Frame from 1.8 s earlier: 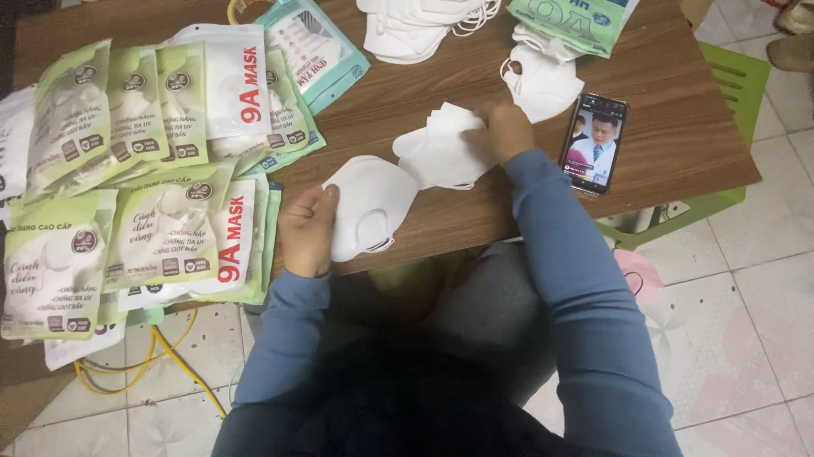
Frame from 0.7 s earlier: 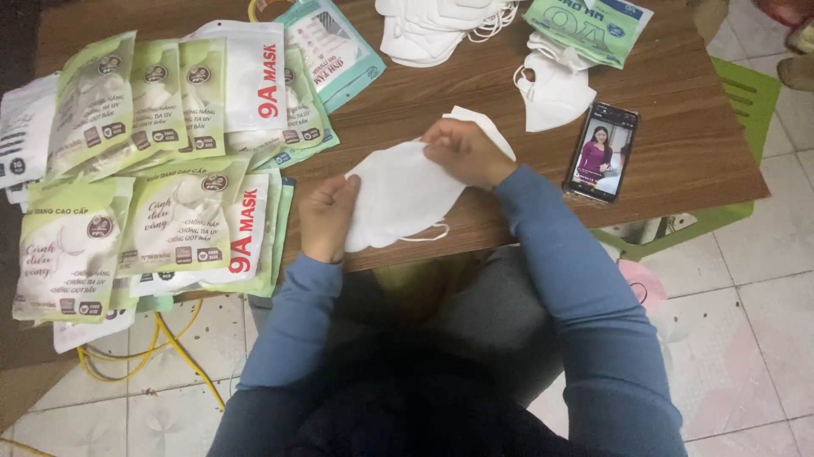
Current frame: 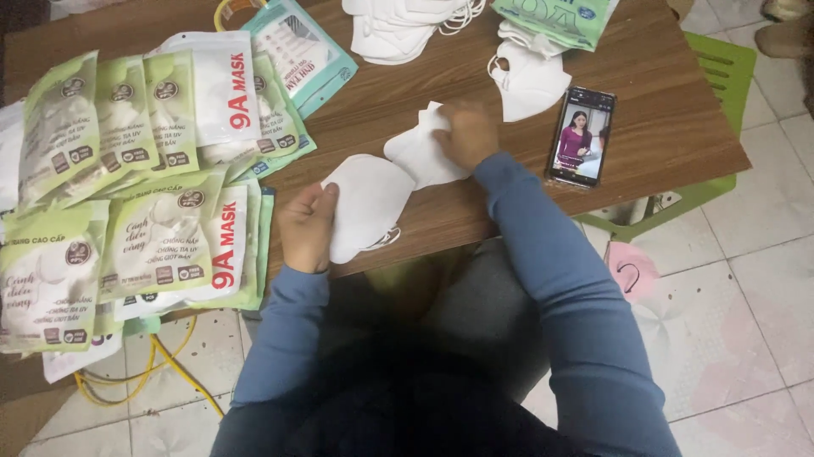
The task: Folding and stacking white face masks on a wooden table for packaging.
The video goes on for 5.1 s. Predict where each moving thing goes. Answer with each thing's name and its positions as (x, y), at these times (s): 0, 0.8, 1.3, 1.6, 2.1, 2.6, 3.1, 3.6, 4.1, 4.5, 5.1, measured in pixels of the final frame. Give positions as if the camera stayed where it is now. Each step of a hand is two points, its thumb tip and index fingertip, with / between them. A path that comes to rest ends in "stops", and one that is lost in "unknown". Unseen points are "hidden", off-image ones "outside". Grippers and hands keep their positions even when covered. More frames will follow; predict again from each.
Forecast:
stack of white face masks: (365, 208) (350, 199) (372, 216) (379, 207) (369, 209) (357, 208) (357, 207) (376, 215) (375, 212) (379, 218) (355, 218)
white face mask: (369, 203) (353, 194) hidden hidden hidden hidden hidden hidden hidden hidden hidden
white face mask: (429, 151) (441, 163) (399, 201) (384, 199) (373, 203) (360, 203) hidden hidden hidden hidden hidden
white face mask: hidden hidden hidden hidden (426, 142) (429, 142) (397, 201) (389, 206) (379, 208) (382, 213) (358, 213)
white face mask: hidden hidden hidden hidden hidden hidden (441, 129) (441, 129) (441, 129) (423, 138) (426, 127)
left hand: (332, 187)/(334, 185) (319, 184)/(317, 180) (363, 180)/(362, 178) (352, 180)/(352, 176) (337, 191)/(338, 187) (327, 189)/(326, 184) (331, 190)/(330, 186) (355, 190)/(352, 185) (351, 196)/(330, 167) (355, 205)/(361, 193) (337, 199)/(338, 191)
right hand: (434, 130)/(438, 110) (435, 142)/(434, 131) (390, 173)/(386, 165) (398, 157)/(395, 150) (452, 138)/(455, 122) (440, 122)/(441, 109) (390, 166)/(387, 157) (385, 177)/(382, 168) (381, 186)/(376, 169) (433, 125)/(438, 112) (444, 119)/(450, 106)

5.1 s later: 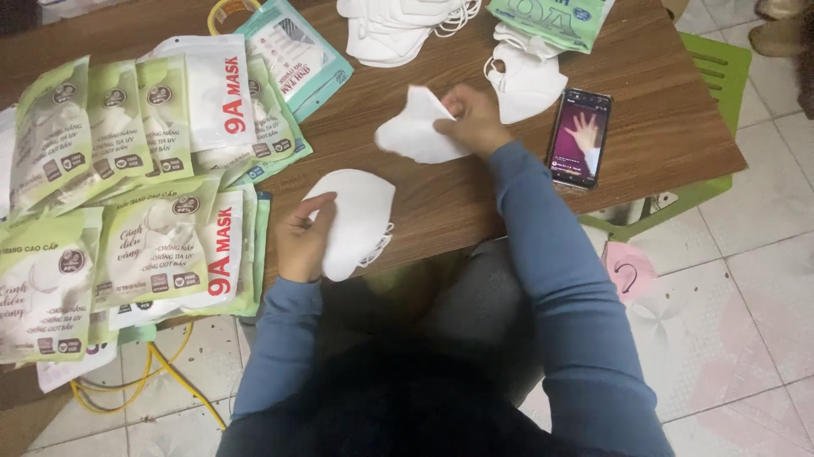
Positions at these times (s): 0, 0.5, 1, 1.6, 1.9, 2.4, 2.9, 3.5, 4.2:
stack of white face masks: (350, 222) (379, 214) (381, 192) (382, 192) (382, 193) (378, 197) (360, 216) (362, 221) (378, 220)
white face mask: (420, 129) (377, 207) (380, 186) (381, 184) (380, 185) (377, 193) (360, 214) (360, 222) (376, 218)
bunch of white face masks: hidden hidden hidden outside outside (439, 81) (442, 137) (442, 149) (443, 145)
left hand: (330, 203)/(332, 195) (357, 183)/(363, 184) (353, 173)/(352, 175) (356, 177)/(359, 173) (355, 178)/(359, 173) (350, 183)/(348, 179) (332, 203)/(334, 202) (330, 207)/(334, 204) (337, 205)/(344, 202)
right hand: (438, 122)/(443, 109) (378, 194)/(371, 167) (403, 127)/(402, 105) (428, 14)/outside outside (463, 52)/(465, 17) (477, 138)/(474, 108) (499, 174)/(506, 153) (469, 142)/(491, 114)

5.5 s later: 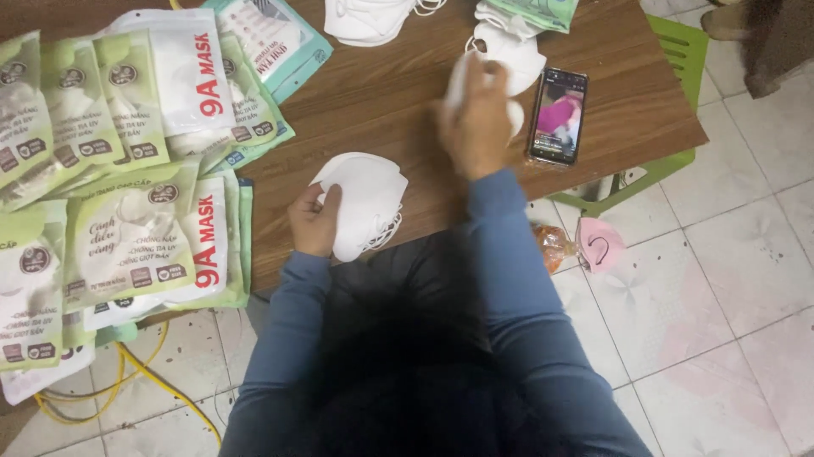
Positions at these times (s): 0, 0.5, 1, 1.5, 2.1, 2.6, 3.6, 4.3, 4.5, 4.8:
bunch of white face masks: (477, 104) (433, 123) (432, 139) stops
white face mask: hidden (436, 117) (436, 133) (439, 136) (439, 136) (438, 136) (482, 62) stops
white face mask: hidden hidden hidden hidden hidden hidden (430, 141) (374, 175) (370, 208) (375, 212)
right hand: (435, 102)/(473, 52) (445, 133)/(446, 105) (443, 152)/(468, 124) (465, 143)/(464, 127) (453, 146)/(461, 121) (461, 150)/(462, 136) (441, 127)/(450, 102) (348, 189)/(345, 168) (347, 182)/(336, 156) (355, 171)/(353, 159)

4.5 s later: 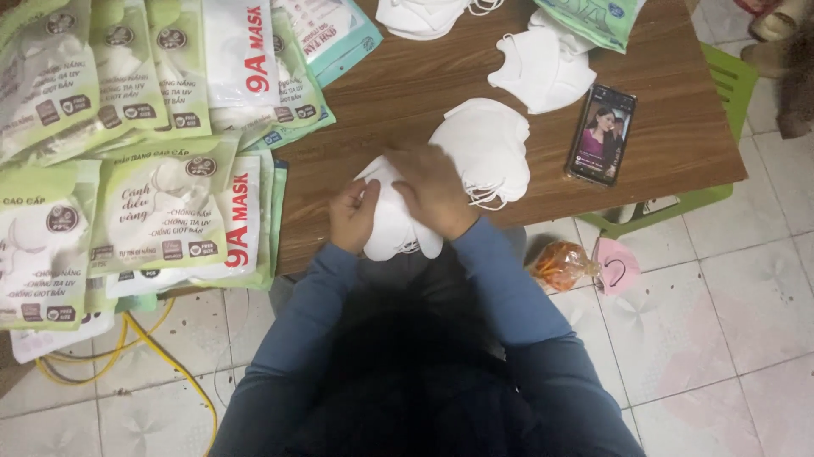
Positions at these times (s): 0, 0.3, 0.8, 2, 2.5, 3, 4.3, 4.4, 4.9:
stack of white face masks: (385, 208) (382, 206) (385, 203) (400, 196) (389, 199) (376, 188) (402, 192) stops
white face mask: (411, 206) (410, 209) (428, 223) (403, 191) hidden hidden hidden hidden hidden
white face mask: hidden hidden (481, 138) (470, 139) (407, 179) (371, 160) hidden hidden hidden
white face mask: hidden hidden hidden hidden (483, 147) (482, 137) (405, 184) (405, 184) hidden
white face mask: hidden hidden hidden hidden hidden hidden (484, 135) (481, 134) (401, 180)
left hand: (371, 180)/(379, 179) (366, 177)/(377, 179) (368, 175)/(378, 178) (370, 179)/(375, 178) (365, 178)/(369, 179) (353, 167)/(357, 159) (372, 177)/(372, 174) (372, 178)/(372, 176) (359, 178)/(372, 182)
right hand: (392, 176)/(383, 148) (398, 165)/(397, 153) (418, 157)/(421, 161) (486, 165)/(495, 165) (380, 214)/(381, 211) (492, 165)/(506, 149) (502, 172)/(513, 166) (499, 166)/(506, 168) (389, 225)/(378, 215)

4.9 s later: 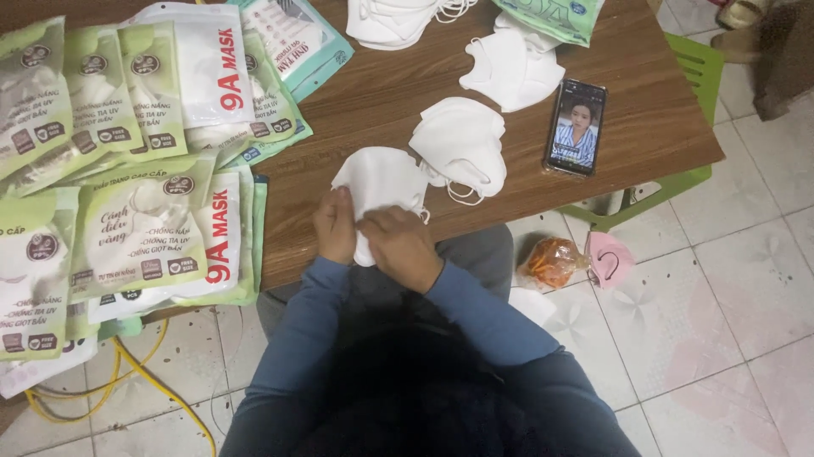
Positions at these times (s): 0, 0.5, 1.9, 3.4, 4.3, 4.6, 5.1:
stack of white face masks: (379, 199) (373, 205) (364, 200) (363, 213) (364, 208) (366, 204) (366, 191)
left hand: (340, 190)/(354, 193) (336, 188)/(351, 190) (330, 212)/(330, 185) (374, 210)/(350, 183) (358, 193)/(324, 169) (356, 180)/(335, 173) (344, 178)/(349, 170)
right hand: (370, 233)/(358, 224) (420, 210)/(399, 180) (371, 217)/(390, 158) (396, 205)/(390, 183) (385, 208)/(393, 179) (398, 190)/(408, 162) (405, 194)/(400, 175)

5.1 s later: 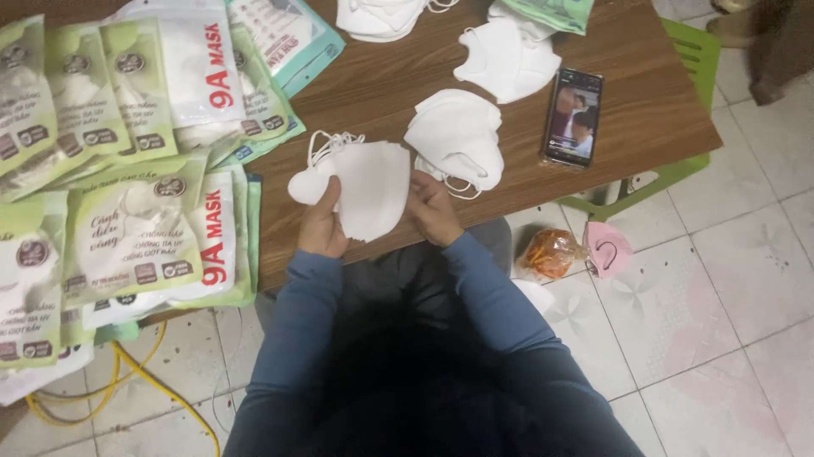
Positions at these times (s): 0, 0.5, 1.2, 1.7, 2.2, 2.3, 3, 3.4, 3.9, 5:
right hand: (398, 189)/(393, 169) (419, 184)/(403, 172) (421, 179)/(406, 169) (411, 188)/(404, 171) (406, 188)/(405, 164) (402, 189)/(412, 147) (409, 187)/(403, 168) (411, 189)/(406, 166) stops

